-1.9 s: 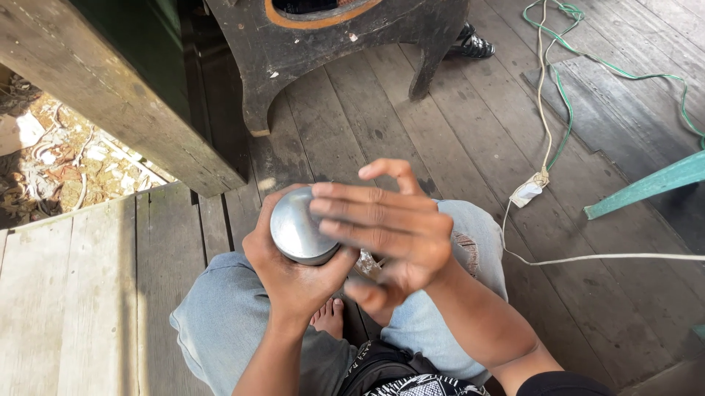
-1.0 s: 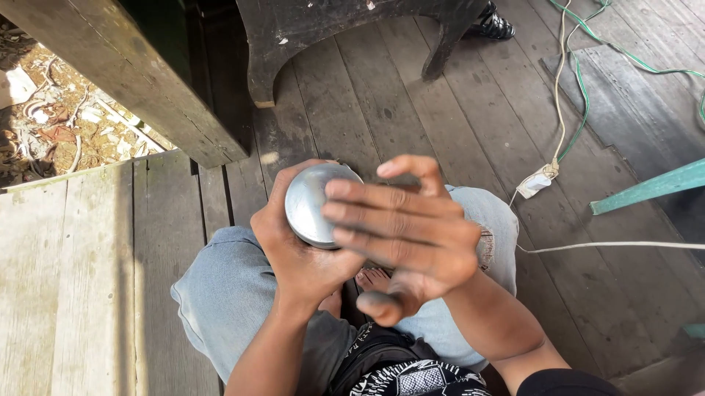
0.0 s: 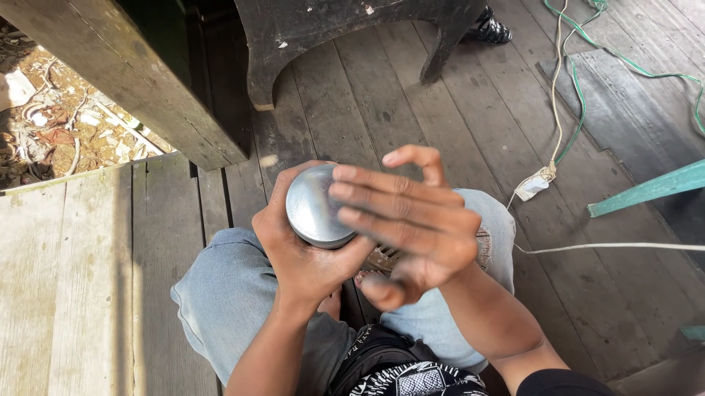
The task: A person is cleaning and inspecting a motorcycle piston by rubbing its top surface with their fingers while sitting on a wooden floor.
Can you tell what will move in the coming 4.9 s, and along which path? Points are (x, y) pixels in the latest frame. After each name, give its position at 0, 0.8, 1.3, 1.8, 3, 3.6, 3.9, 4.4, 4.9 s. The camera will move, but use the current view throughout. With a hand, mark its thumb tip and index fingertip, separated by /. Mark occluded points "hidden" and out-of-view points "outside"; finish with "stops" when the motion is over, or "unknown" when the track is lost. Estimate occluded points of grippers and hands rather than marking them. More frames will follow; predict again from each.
silver metal piston: (325, 206) (328, 206) (329, 206) (329, 204) (331, 206) (328, 204) (327, 203) (330, 203) (338, 197)
right hand: (363, 285)/(336, 229) (364, 277)/(341, 225) (366, 279)/(341, 222) (367, 286)/(340, 230) (370, 292)/(343, 231) (375, 300)/(340, 238) (380, 301)/(344, 233) (442, 314)/(352, 229) (404, 311)/(348, 226)

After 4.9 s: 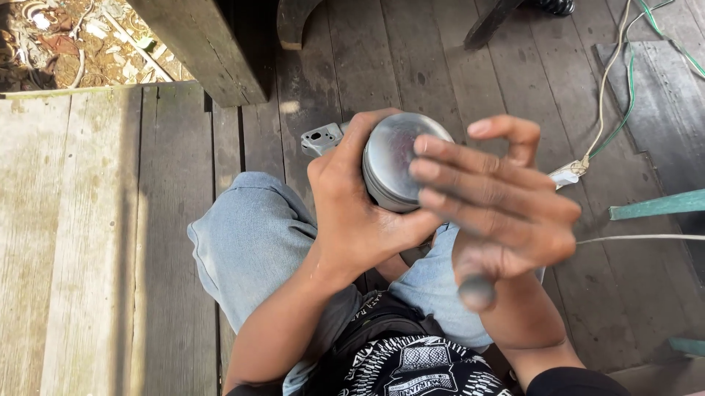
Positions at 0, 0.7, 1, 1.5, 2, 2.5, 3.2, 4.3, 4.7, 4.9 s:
silver metal piston: (408, 162) (408, 166) (407, 166) (404, 167) (363, 157) (405, 152) (604, 233) (618, 246) (630, 253) (652, 266)
left hand: (446, 193)/(404, 119) (445, 199)/(412, 126) (443, 200)/(412, 128) (432, 201)/(414, 130) (396, 186)/(383, 131) (441, 198)/(430, 133) (628, 275)/(621, 218) (639, 284)/(632, 234) (652, 293)/(648, 242) (675, 306)/(669, 251)
right hand: (483, 304)/(418, 196) (460, 278)/(426, 195) (456, 283)/(419, 202) (445, 266)/(415, 203) (412, 239)/(397, 191) (478, 212)/(480, 169) (684, 319)/(617, 251) outside/(625, 265) outside/(630, 278) outside/(651, 292)

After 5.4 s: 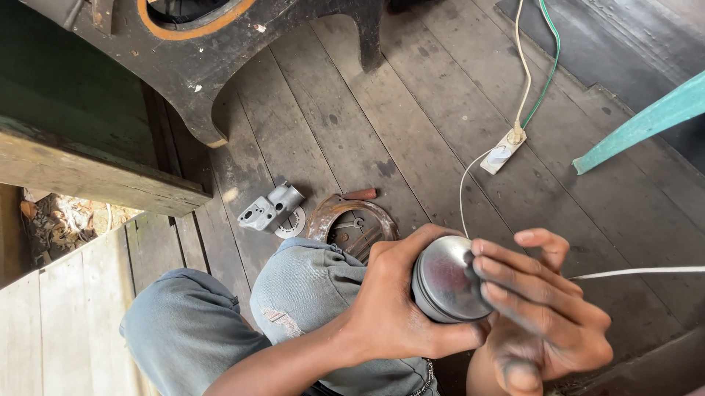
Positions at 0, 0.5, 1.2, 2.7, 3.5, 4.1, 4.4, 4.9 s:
silver metal piston: (454, 279) (452, 281) (456, 286) (463, 294) (461, 294) (449, 299) (439, 304) (426, 307)
left hand: (475, 322)/(467, 253) (475, 328)/(467, 250) (478, 335)/(475, 253) (493, 340)/(487, 265) (492, 341)/(486, 265) (482, 349)/(474, 272) (472, 351)/(460, 273) (452, 355)/(445, 274)
right hand: (533, 387)/(483, 304) outside/(489, 316) outside/(490, 327) outside/(486, 337) outside/(483, 348) outside/(480, 342) outside/(479, 340) outside/(462, 332)

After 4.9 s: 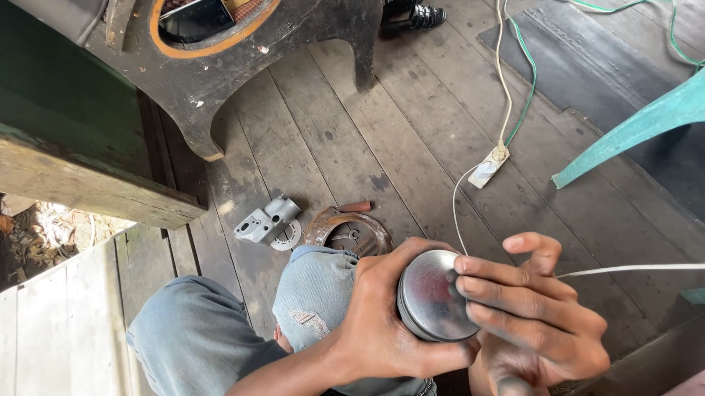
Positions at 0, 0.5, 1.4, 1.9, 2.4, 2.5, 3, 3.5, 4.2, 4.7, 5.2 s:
silver metal piston: (438, 296) (404, 294) (211, 291) (192, 286) (176, 282) (173, 281) (163, 269) (162, 262) (159, 264) stops
left hand: (464, 340)/(455, 265) (436, 334)/(421, 259) (264, 320)/(237, 253) unknown
right hand: outside/(471, 320) outside/(433, 324) (204, 384)/(176, 329) (111, 375)/(76, 355) (88, 379)/(60, 329) (138, 358)/(103, 325) (162, 353)/(132, 312) (167, 329)/(135, 287) (147, 320)/(123, 292) (158, 328)/(132, 294) (153, 328)/(118, 304)

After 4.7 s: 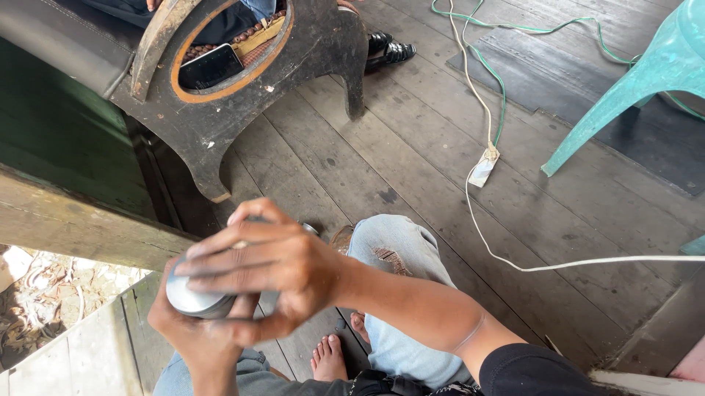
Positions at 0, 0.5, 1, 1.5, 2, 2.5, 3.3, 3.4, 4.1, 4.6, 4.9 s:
silver metal piston: (201, 284) (198, 283) (194, 286) (219, 286) (243, 306) (213, 334) (217, 343) (214, 342) (218, 316) (224, 317) (224, 316)
left hand: (253, 285)/(217, 251) (247, 282)/(209, 248) (233, 287)/(206, 248) (260, 296)/(231, 257) (285, 321)/(240, 283) (254, 345)/(203, 304) (259, 360)/(212, 309) (260, 355)/(205, 302) (267, 325)/(215, 276) (273, 318)/(221, 276) (270, 318)/(222, 274)
right hand: (223, 324)/(194, 295) (217, 326)/(184, 305) (219, 322)/(188, 297) (230, 326)/(199, 306) (242, 351)/(221, 314) (251, 395)/(219, 359) (258, 394)/(221, 364) (262, 393)/(224, 363) (245, 376)/(210, 347) (243, 374)/(210, 341) (250, 384)/(208, 350)

